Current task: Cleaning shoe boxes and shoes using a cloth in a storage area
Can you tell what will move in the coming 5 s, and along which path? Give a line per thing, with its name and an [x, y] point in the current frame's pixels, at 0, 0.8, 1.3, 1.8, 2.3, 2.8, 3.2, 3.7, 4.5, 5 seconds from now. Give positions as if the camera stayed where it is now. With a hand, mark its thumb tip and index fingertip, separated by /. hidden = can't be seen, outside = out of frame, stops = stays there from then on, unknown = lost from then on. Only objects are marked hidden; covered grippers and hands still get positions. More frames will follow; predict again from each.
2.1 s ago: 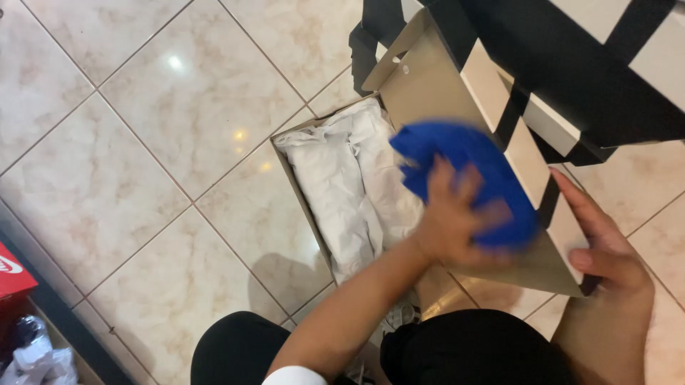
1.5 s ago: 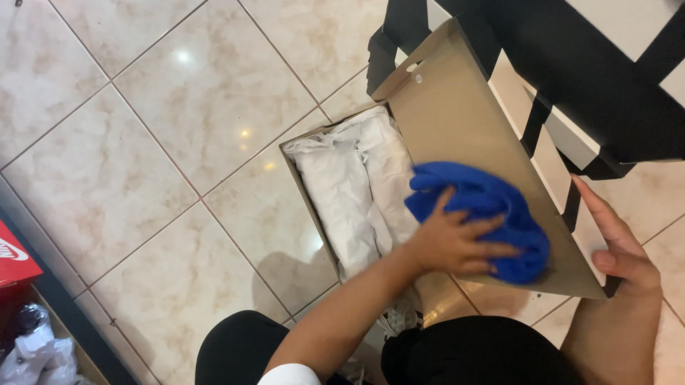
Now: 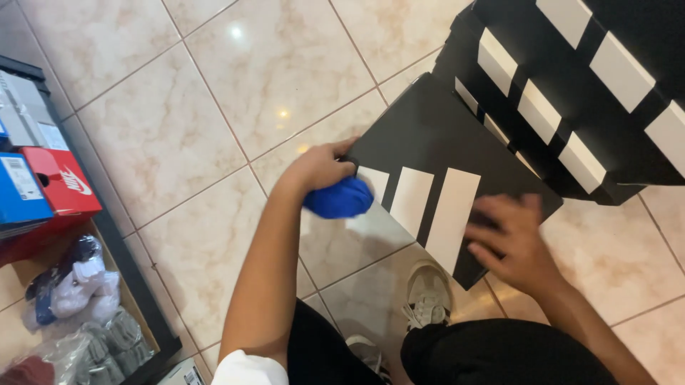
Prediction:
blue cloth: [339, 199] outside hidden hidden hidden hidden hidden hidden outside [592, 288]
black Adidas shoe box with white stripes: [444, 176] [450, 291] hidden hidden hidden hidden hidden hidden hidden hidden
left hand: [353, 169]/[355, 145] [310, 346]/[311, 306] unknown
right hand: [471, 248]/[462, 229] [609, 314]/[592, 240] unknown

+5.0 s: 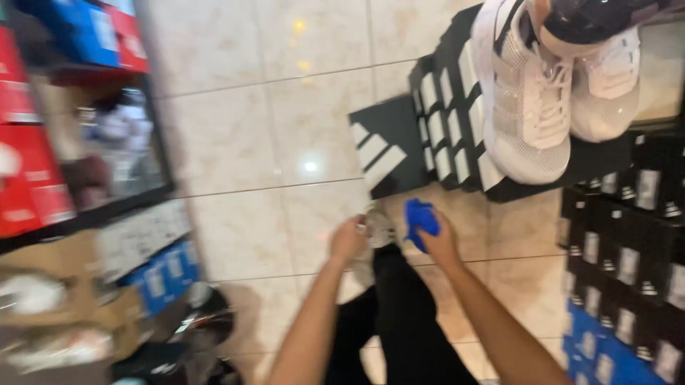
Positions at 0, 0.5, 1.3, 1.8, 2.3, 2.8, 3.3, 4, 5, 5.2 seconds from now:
blue cloth: [421, 221] [405, 152] [319, 113] [331, 106] [341, 110] [370, 164] [364, 162] [385, 119] [382, 99] [366, 150]
black Adidas shoe box with white stripes: [387, 147] [397, 139] [358, 147] [354, 145] [356, 147] [355, 142] [355, 146] [347, 146] [343, 117] [336, 114]
left hand: [370, 228]/[365, 220] [379, 113]/[373, 103] [314, 142]/[310, 134] [312, 140]/[308, 133] [311, 140]/[308, 133] [311, 136]/[308, 129] [312, 139]/[308, 132] [304, 153]/[298, 146] [307, 137]/[299, 127] [308, 132]/[299, 124]
right hand: [414, 230]/[427, 209] [375, 175]/[390, 168] [315, 137]/[311, 115] [323, 105]/[331, 105] [331, 111]/[339, 107] [363, 192]/[364, 175] [357, 191]/[356, 177] [372, 129]/[388, 116] [376, 103]/[381, 98] [352, 160]/[365, 152]

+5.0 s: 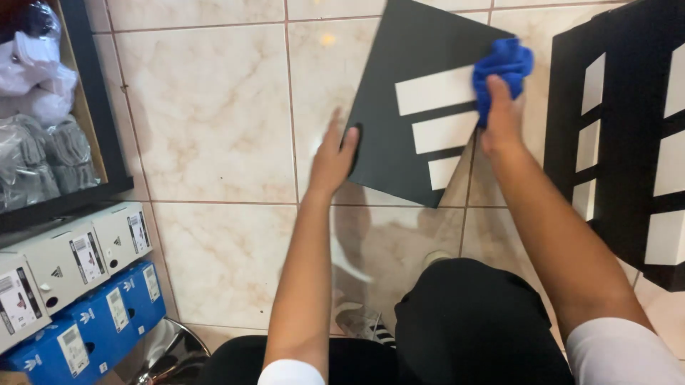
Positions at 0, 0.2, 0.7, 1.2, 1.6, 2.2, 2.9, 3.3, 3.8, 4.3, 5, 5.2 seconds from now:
blue cloth: [501, 75] [447, 162] [441, 65] [396, 197] [521, 124] [346, 131] [327, 104] [321, 149] [334, 145] [326, 137] [501, 230] [475, 256]
black Adidas shoe box with white stripes: [426, 102] [412, 94] [385, 97] [374, 85] [420, 103] [401, 121] [377, 116] [375, 117] [377, 113] [374, 118] [432, 123] [424, 120]
left hand: [355, 131]/[338, 111] [357, 122]/[340, 105] [354, 144]/[331, 135] [361, 137]/[327, 132] [378, 148]/[357, 123] [248, 129]/[284, 82] [275, 137]/[247, 85] [278, 139]/[248, 83] [293, 142]/[266, 83] [287, 141]/[258, 84] [387, 139]/[349, 104] [394, 151]/[355, 126]
right hand: [492, 81]/[495, 73] [419, 178]/[442, 165] [421, 89]/[436, 69] [390, 193]/[389, 186] [514, 138]/[515, 121] [336, 222]/[343, 192] [323, 152]/[320, 112] [333, 200]/[322, 180] [327, 209]/[314, 167] [326, 203]/[307, 159] [508, 247]/[519, 205] [462, 245]/[477, 206]

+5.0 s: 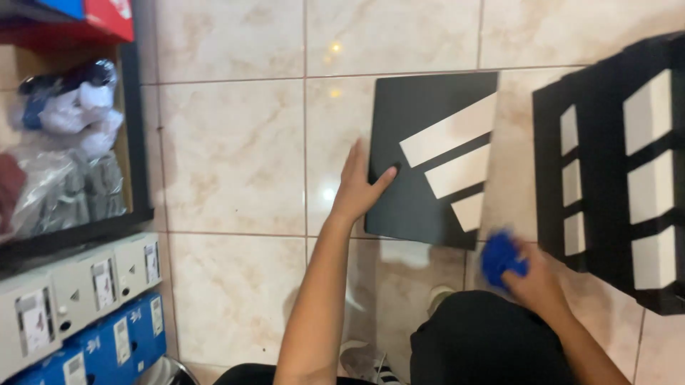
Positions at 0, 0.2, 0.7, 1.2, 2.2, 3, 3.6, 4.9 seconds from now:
blue cloth: [502, 260] [479, 285] [461, 303] outside hidden hidden hidden hidden
black Adidas shoe box with white stripes: [431, 158] [425, 157] [384, 164] outside hidden hidden hidden hidden
left hand: [393, 171]/[359, 143] [399, 184]/[363, 163] [357, 216]/[326, 192] unknown
right hand: [510, 276]/[517, 236] [465, 273]/[477, 238] [458, 262]/[461, 234] unknown

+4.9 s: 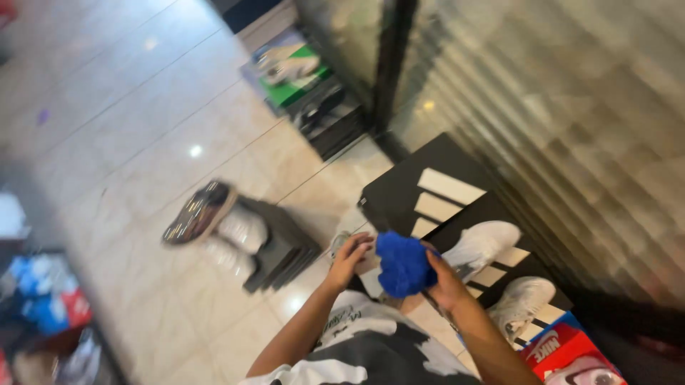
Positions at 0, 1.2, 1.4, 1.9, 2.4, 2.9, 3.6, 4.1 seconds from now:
blue cloth: [404, 264] [226, 229] [225, 208] [247, 178] [230, 189] [134, 233] [131, 280] [162, 232]
dark plastic-wrapped sneaker with pink stripes: [199, 212] [214, 203] [206, 203] [207, 195] [195, 198] [127, 263] [103, 256] [148, 258]
left hand: [364, 244]/[367, 232] [192, 220]/[199, 229] [189, 222]/[189, 226] [168, 170]/[160, 166] [87, 192]/[107, 189] [115, 268]/[131, 248] [103, 267]/[110, 244] [166, 293]/[127, 245]
right hand: [425, 248]/[417, 241] [221, 226]/[226, 211] [221, 203]/[227, 189] [237, 170]/[231, 168] [208, 168]/[208, 186] [139, 262]/[138, 214] [130, 313]/[133, 254] [162, 275]/[132, 231]

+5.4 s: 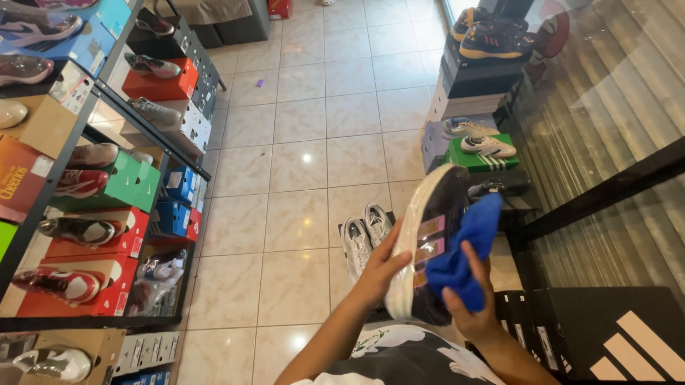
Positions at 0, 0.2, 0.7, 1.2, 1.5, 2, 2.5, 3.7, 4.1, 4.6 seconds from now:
blue cloth: [468, 252] [499, 212] [481, 230] [491, 208] [479, 242] [481, 259] [470, 247] [532, 207] [496, 240] [493, 262]
dark plastic-wrapped sneaker with pink stripes: [433, 244] [448, 245] [428, 259] [435, 259] [434, 238] [456, 220] [444, 240] [470, 237] [458, 218] [455, 214]
left hand: [416, 257]/[408, 219] [446, 279]/[438, 231] [397, 267]/[404, 232] [413, 280]/[419, 234] [409, 248]/[406, 210] [434, 266]/[422, 207] [421, 267]/[423, 221] [440, 288]/[443, 229] [438, 271]/[427, 210] [450, 251]/[424, 194]
right hand: [441, 285]/[461, 240] [473, 227]/[515, 188] [477, 234]/[470, 218] [489, 221]/[495, 183] [485, 232]/[465, 221] [472, 279]/[497, 231] [454, 283]/[484, 237] [523, 222]/[537, 188] [446, 273]/[484, 239] [466, 284]/[502, 235]

